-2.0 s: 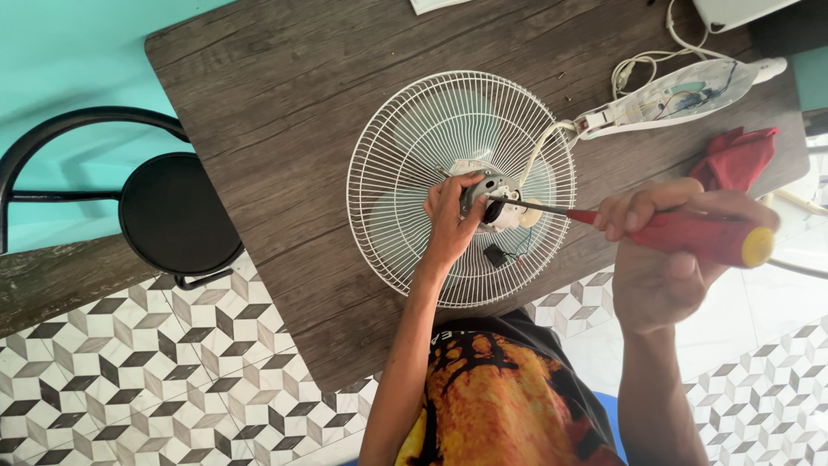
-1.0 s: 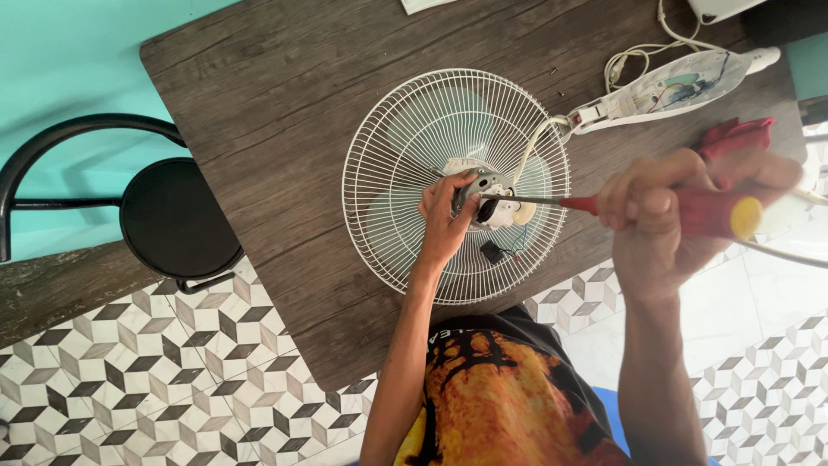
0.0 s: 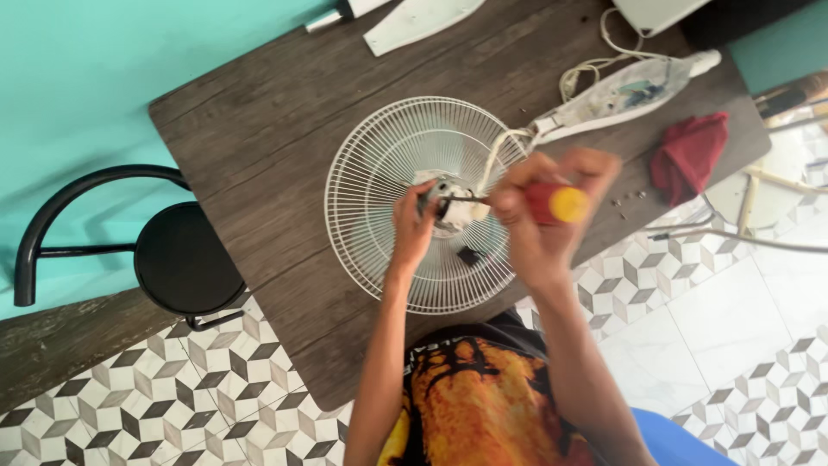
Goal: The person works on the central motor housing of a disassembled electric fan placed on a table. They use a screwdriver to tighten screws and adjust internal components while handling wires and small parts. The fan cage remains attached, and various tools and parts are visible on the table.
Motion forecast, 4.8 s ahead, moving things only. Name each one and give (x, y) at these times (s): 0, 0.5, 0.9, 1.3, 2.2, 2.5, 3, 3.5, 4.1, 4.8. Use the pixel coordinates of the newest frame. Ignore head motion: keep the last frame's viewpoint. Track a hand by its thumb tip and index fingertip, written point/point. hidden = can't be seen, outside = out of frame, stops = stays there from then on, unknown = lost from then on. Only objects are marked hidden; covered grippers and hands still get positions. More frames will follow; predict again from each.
red screwdriver with yellow cap: (537, 203) (503, 195) (504, 208) (512, 165) (545, 189) (526, 191) (534, 159) (503, 199) (504, 225) (501, 208)
fan motor with white wire cage: (448, 207) (459, 218) (459, 226) (451, 219) (451, 213) (443, 206) (441, 206) (439, 210) stops
left hand: (434, 200)/(433, 188) (433, 194)/(427, 174) (427, 200)/(422, 180) (414, 198)/(417, 185) (423, 191)/(422, 180) (421, 185)/(420, 174) stops
right hand: (502, 188)/(554, 165) (454, 191)/(507, 159) (460, 213)/(502, 180) (485, 190)/(502, 152) (496, 186)/(538, 156) (476, 194)/(506, 177) (493, 139)/(539, 134) (488, 201)/(507, 178) (460, 216)/(486, 211) (473, 208)/(493, 183)

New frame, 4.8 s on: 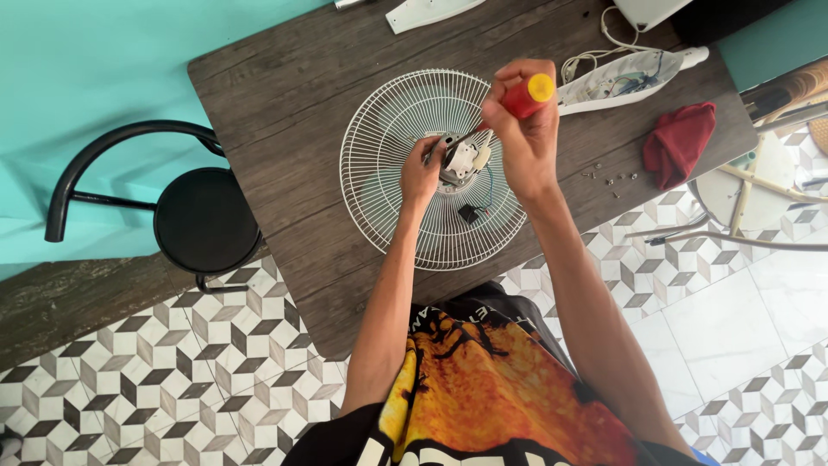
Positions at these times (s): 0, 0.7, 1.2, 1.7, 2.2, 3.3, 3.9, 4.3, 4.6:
red screwdriver with yellow cap: (512, 105) (575, 95) (592, 111) (574, 99) (533, 159) (491, 148) stops
fan motor with white wire cage: (455, 162) (455, 161) (457, 162) (461, 160) (462, 155) (452, 147) stops
left hand: (443, 145)/(442, 140) (445, 142)/(440, 138) (432, 146)/(440, 142) (451, 145)/(451, 137) (414, 166)/(426, 164) (443, 151)/(446, 144) (440, 149)/(444, 143) stops
right hand: (487, 106)/(506, 80) (585, 82)/(602, 64) (617, 93)/(628, 84) (601, 81)/(611, 71) (495, 170)/(514, 134) (458, 160)/(487, 143) (458, 162)/(479, 135) (453, 162)/(483, 144) (455, 161)/(485, 146)

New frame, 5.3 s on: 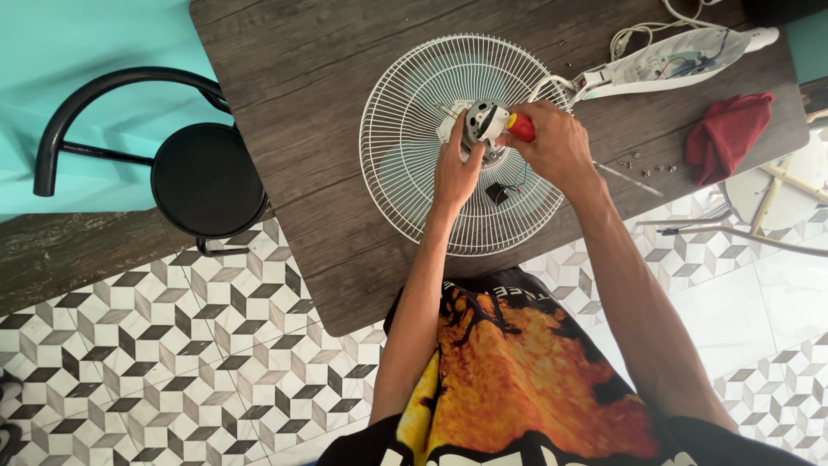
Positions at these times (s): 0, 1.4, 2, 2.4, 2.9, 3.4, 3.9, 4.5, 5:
red screwdriver with yellow cap: (527, 129) (541, 153) (523, 146) (526, 151) (593, 152) (561, 149) (532, 139) (530, 143) (526, 146)
fan motor with white wire cage: (483, 129) (491, 132) (497, 92) (503, 84) (511, 98) (519, 81) (507, 78) stops
left hand: (481, 144)/(464, 114) (458, 136)/(462, 136) (470, 98)/(473, 103) (470, 103)/(472, 109) (481, 111)/(481, 114) (482, 124)/(482, 117) stops
right hand: (495, 144)/(509, 115) (508, 158)/(519, 128) (486, 145)/(513, 117) (491, 150)/(517, 118) (569, 145)/(571, 134) (523, 145)/(546, 114) (495, 142)/(515, 110) stops

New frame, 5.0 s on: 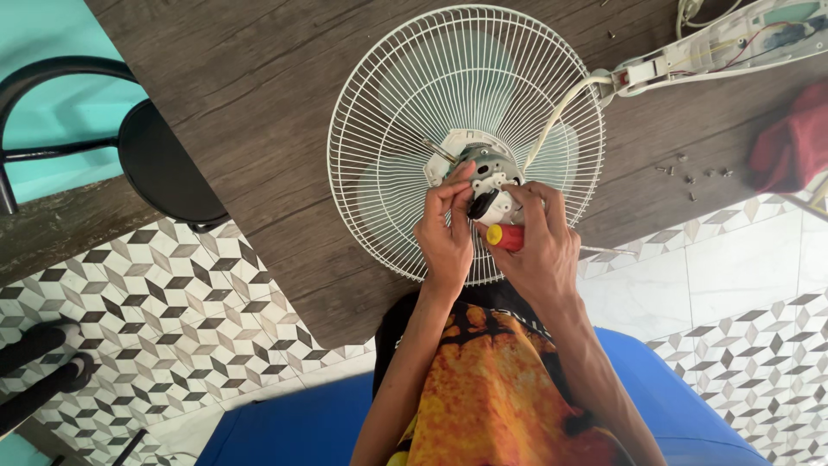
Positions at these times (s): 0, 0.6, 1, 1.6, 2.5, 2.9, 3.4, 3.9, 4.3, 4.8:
red screwdriver with yellow cap: (516, 238) (530, 237) (533, 240) (539, 237) (540, 235) (540, 237) (543, 239) (544, 238) (568, 234) (747, 317)
fan motor with white wire cage: (489, 184) (494, 185) (493, 182) (495, 181) (504, 185) stops
left hand: (466, 191)/(469, 186) (465, 193)/(465, 187) (462, 179)/(462, 179) (457, 183)/(455, 182) (478, 201)/(481, 194) (474, 208)/(481, 197) (481, 208)/(494, 191) (493, 196)/(481, 176) (488, 194)/(487, 185) (492, 196)/(493, 178)
right hand: (480, 229)/(511, 188) (479, 242)/(519, 186) (483, 227)/(513, 184) (493, 238)/(505, 188) (497, 238)/(509, 187) (498, 243)/(509, 191) (499, 243)/(512, 192) (501, 242)/(513, 193) (528, 234)/(554, 174) (779, 365)/(809, 360)

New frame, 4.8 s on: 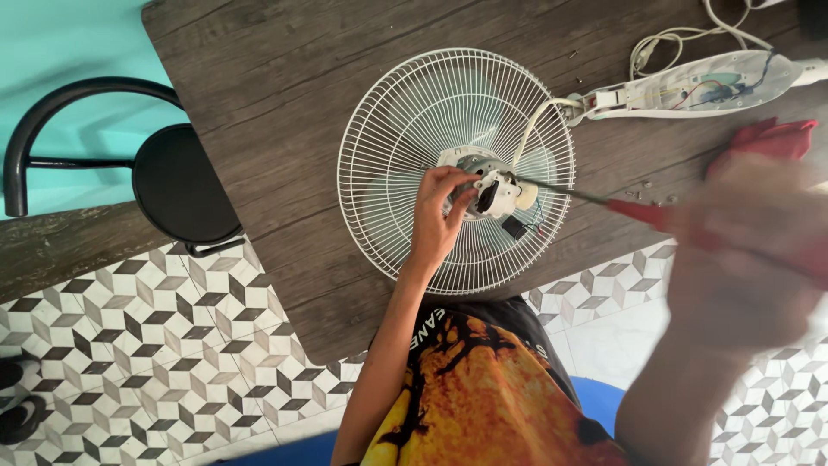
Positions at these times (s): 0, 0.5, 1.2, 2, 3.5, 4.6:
red screwdriver with yellow cap: (692, 227) (640, 215) (639, 215) (647, 208) (600, 242) (601, 226)
right hand: (725, 262)/(746, 252) (622, 222)/(653, 211) (615, 211)/(648, 204) (629, 190)/(661, 188) (566, 220)/(642, 219) (579, 194)/(625, 188)

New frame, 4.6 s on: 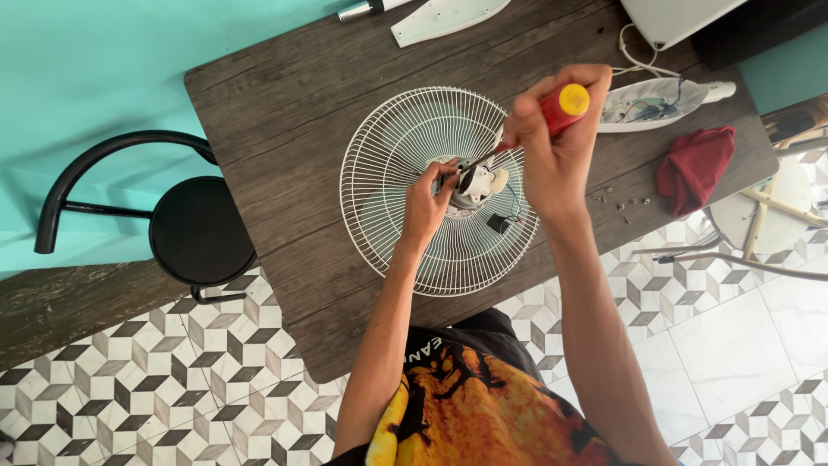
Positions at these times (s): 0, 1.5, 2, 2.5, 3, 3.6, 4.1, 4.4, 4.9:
red screwdriver with yellow cap: (543, 119) (560, 109) (553, 101) (534, 146) (518, 155) (511, 122) (533, 114) (541, 117) (558, 131)
left hand: (459, 179)/(458, 175) (463, 180)/(467, 176) (463, 178)/(468, 159) stops
right hand: (522, 94)/(553, 87) (534, 87)/(579, 77) (529, 80)/(572, 67) (514, 140)/(557, 131) (488, 137)/(524, 118) (474, 97)/(520, 88) (513, 92)/(561, 88) (545, 112)/(557, 84) (539, 121)/(568, 103)

